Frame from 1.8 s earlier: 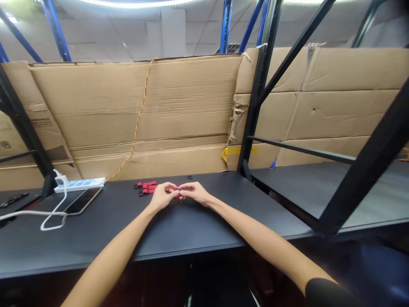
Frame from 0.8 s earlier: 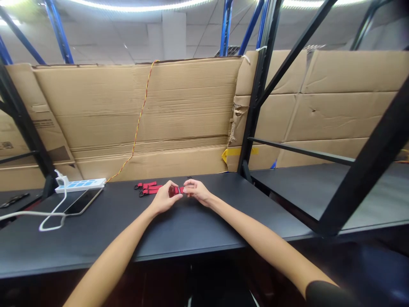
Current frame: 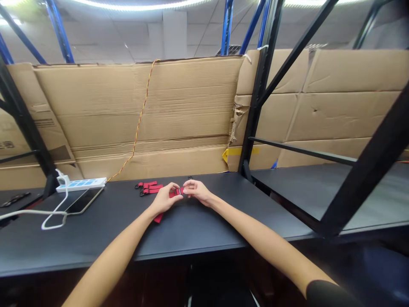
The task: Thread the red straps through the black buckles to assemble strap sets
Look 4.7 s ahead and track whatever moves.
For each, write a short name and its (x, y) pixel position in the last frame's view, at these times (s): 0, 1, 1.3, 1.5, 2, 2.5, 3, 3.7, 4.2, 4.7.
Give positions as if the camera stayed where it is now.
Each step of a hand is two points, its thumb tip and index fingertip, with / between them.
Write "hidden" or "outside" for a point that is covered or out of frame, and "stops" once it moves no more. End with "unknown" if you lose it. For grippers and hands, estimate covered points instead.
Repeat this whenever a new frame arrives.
red strap: (175, 193) (187, 197) (186, 198) (180, 200) (181, 198) (178, 201) (182, 190) (181, 191) (181, 193) (177, 190)
black buckle: (190, 177) (190, 177) (188, 181) (177, 189) (171, 194) (169, 189) (172, 190) (172, 188) (177, 192) (169, 190)
left hand: (183, 197)/(180, 190) (180, 201)/(185, 200) (180, 201)/(185, 200) (176, 197)/(176, 192) (173, 198)/(171, 195) (171, 195)/(168, 192) (174, 191)/(168, 190) (178, 191)/(172, 188) (180, 195)/(174, 196) (166, 183)/(159, 187)
right hand: (184, 192)/(184, 187) (195, 183)/(194, 179) (187, 188)/(186, 186) (180, 196)/(178, 196) (179, 200)/(173, 198) (179, 202)/(179, 200) (183, 190)/(183, 192) (182, 191)/(182, 193) (180, 195)/(179, 196) (188, 196)/(186, 190)

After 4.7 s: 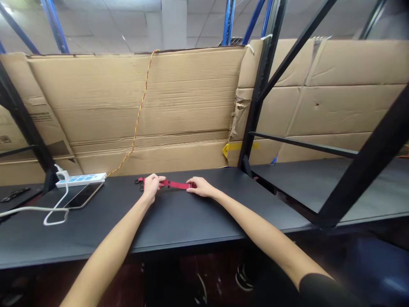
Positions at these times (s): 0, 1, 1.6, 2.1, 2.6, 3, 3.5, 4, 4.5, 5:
red strap: (177, 185) (183, 186) (182, 188) (179, 185) (179, 184) (178, 185) (181, 187) (177, 189) (156, 187) (151, 183)
black buckle: (169, 184) (181, 187) (180, 188) (179, 185) (178, 184) (176, 186) (174, 189) (168, 190) (157, 187) (146, 185)
left hand: (166, 178)/(159, 182) (178, 186)/(178, 187) (179, 189)/(178, 190) (178, 186)/(176, 187) (179, 185)/(176, 182) (179, 190)/(179, 183) (176, 194)/(177, 186) (168, 193)/(171, 190) (146, 189)/(149, 189) (172, 184)/(170, 177)
right hand: (188, 190)/(186, 185) (183, 191)/(178, 186) (179, 195)/(176, 189) (182, 186)/(179, 182) (182, 186)/(179, 183) (183, 185)/(183, 182) (189, 185)/(186, 183) (189, 188)/(185, 185) (188, 188)/(185, 186) (183, 188)/(183, 178)

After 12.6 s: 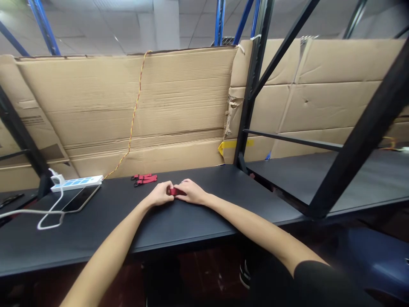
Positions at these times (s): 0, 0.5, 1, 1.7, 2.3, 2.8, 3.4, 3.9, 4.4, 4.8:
red strap: (176, 192) (174, 187) (174, 183) (177, 185) (174, 190) (184, 187) (198, 177) (214, 173) stops
black buckle: (172, 192) (175, 187) (176, 183) (173, 186) (176, 190) (169, 190) (166, 188) (180, 179) (185, 177) (185, 177)
black buckle: (136, 184) (136, 184) (136, 184) (136, 184) (136, 184) (136, 184) (136, 184) (136, 184) (136, 184) (148, 187)
left hand: (172, 198)/(172, 194) (173, 191)/(171, 192) (176, 187)/(172, 187) (170, 185)/(169, 177) (178, 195)/(180, 189) (172, 193)/(171, 192) (171, 191)/(169, 192) (184, 181)/(185, 181) (176, 179)/(181, 178) (144, 185)/(144, 184)
right hand: (176, 197)/(174, 193) (176, 193)/(175, 189) (175, 187)/(174, 187) (177, 191)/(173, 184) (178, 192)/(178, 195) (199, 183)/(199, 186) (187, 186)/(185, 183) (198, 179)/(198, 172) (197, 180)/(196, 177) (196, 180)/(196, 177)

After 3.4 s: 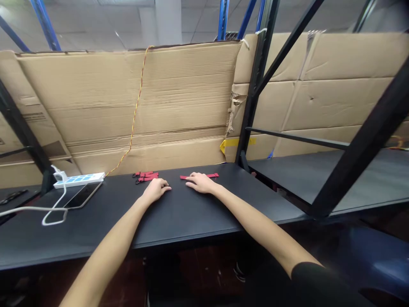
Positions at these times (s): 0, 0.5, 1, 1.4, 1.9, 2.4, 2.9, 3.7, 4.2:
red strap: (199, 176) (216, 171) stops
red strap: (146, 178) (146, 178) (146, 178) (150, 177) (175, 186) (172, 188) (170, 189) (176, 189) (179, 191)
black buckle: (167, 186) (181, 177) (186, 175) stops
black buckle: (137, 182) (137, 182) (137, 182) (149, 184) (163, 187) (168, 188) (174, 188) stops
left hand: (172, 189)/(170, 190) (185, 179)/(186, 180) (177, 177)/(182, 176) (145, 182)/(145, 182) (168, 190)/(171, 184) (174, 191)/(178, 185) (163, 184)/(165, 171) (178, 194)/(179, 188) (178, 195)/(177, 193)
right hand: (188, 184)/(186, 181) (199, 177)/(199, 170) (198, 178)/(197, 175) (197, 178)/(197, 176) (178, 192)/(176, 182) (175, 195)/(174, 192) (175, 193)/(175, 187) (178, 191)/(177, 190) (183, 191)/(181, 191)

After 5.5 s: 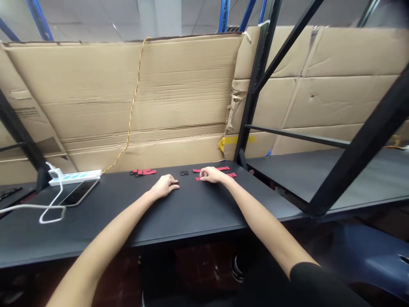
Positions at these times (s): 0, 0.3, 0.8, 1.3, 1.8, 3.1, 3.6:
red strap: (146, 173) (146, 173) (149, 173) (150, 177) (171, 189) (171, 182) (174, 186)
black buckle: (176, 182) (189, 176) (186, 177) stops
left hand: (179, 186)/(179, 184) (190, 180)/(192, 180) (143, 179)/(147, 173) (145, 182)/(147, 180) (168, 195)/(170, 189) (168, 180)/(171, 179) (172, 188)/(173, 179)
right hand: (201, 180)/(201, 179) (202, 176)/(201, 177) (199, 173)/(198, 174) (190, 176)/(188, 174) (175, 194)/(173, 188) stops

